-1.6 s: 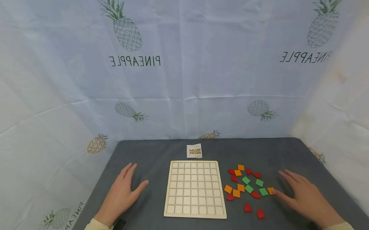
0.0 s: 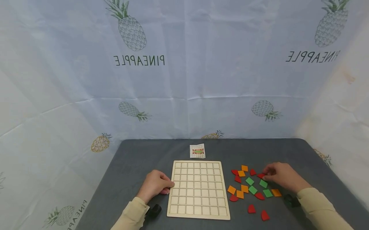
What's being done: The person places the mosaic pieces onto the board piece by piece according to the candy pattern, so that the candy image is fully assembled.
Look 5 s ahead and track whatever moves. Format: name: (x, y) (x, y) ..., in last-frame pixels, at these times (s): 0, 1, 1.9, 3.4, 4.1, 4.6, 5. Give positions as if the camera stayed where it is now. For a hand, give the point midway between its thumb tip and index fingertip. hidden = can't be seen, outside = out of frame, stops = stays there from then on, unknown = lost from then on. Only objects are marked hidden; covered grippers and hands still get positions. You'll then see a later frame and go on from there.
red quarter-circle tile: (261, 176) (240, 171) (218, 176) stops
orange square tile: (277, 192) (277, 192) (277, 192) (277, 192) (276, 191) (249, 179) (226, 178)
right hand: (265, 179) (242, 175) (220, 181) (276, 191) (278, 194) (252, 183) (228, 183)

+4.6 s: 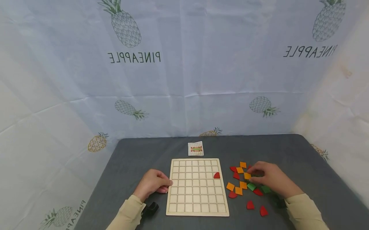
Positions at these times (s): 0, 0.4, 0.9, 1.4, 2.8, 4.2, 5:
orange square tile: (247, 176) (225, 176) (219, 181) stops
red quarter-circle tile: (258, 192) hidden hidden hidden (257, 191) (230, 185) (219, 188)
right hand: (250, 180) (226, 180) (221, 185) (220, 186) (257, 192) (233, 191) (222, 194)

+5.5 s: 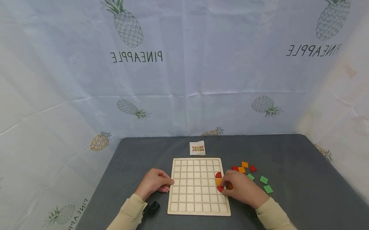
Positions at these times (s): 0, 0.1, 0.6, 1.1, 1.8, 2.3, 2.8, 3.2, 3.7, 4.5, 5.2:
red quarter-circle tile: (238, 176) (238, 176) (238, 176) (238, 176) (238, 176) (238, 176) (236, 175) (234, 173) (233, 172) (212, 172) (210, 174)
right hand: (222, 195) (222, 195) (232, 186) (262, 182) (256, 172) (244, 176) (238, 180) (236, 178) (233, 177) (212, 177) (211, 177)

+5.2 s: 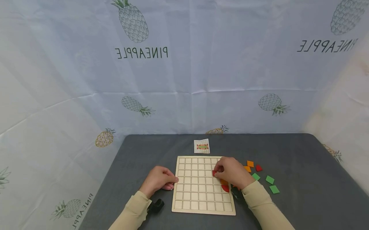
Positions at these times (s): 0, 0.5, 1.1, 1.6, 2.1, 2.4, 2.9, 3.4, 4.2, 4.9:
green square tile: (274, 189) (274, 189) (274, 189) (274, 189) (275, 190) (260, 184) (220, 178) (217, 180) stops
right hand: (216, 176) (215, 177) (252, 181) (278, 191) (278, 195) (263, 189) (222, 182) (220, 183) (229, 179) (265, 189)

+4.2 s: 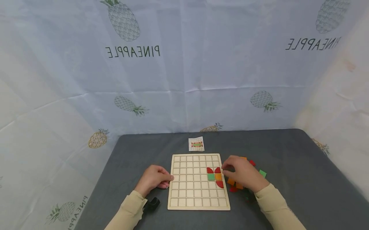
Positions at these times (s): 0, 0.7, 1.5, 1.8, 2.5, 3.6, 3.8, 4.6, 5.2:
red quarter-circle tile: (264, 205) (264, 205) (263, 203) (264, 204) (258, 197) hidden hidden hidden hidden
red quarter-circle tile: (233, 190) (233, 190) (233, 190) (233, 190) (233, 190) (231, 190) (232, 189) (212, 184) (211, 184)
right hand: (223, 175) (258, 184) (264, 208) (264, 211) (260, 203) (233, 196) (232, 196) (213, 189) (212, 190)

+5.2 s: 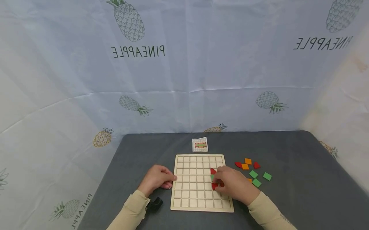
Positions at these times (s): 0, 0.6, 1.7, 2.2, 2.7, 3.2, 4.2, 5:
green square tile: (267, 176) (267, 176) (267, 176) (247, 168) (214, 172) (208, 178) stops
right hand: (216, 192) (216, 191) (271, 180) (250, 174) (216, 176) (210, 182) (215, 179) (258, 188)

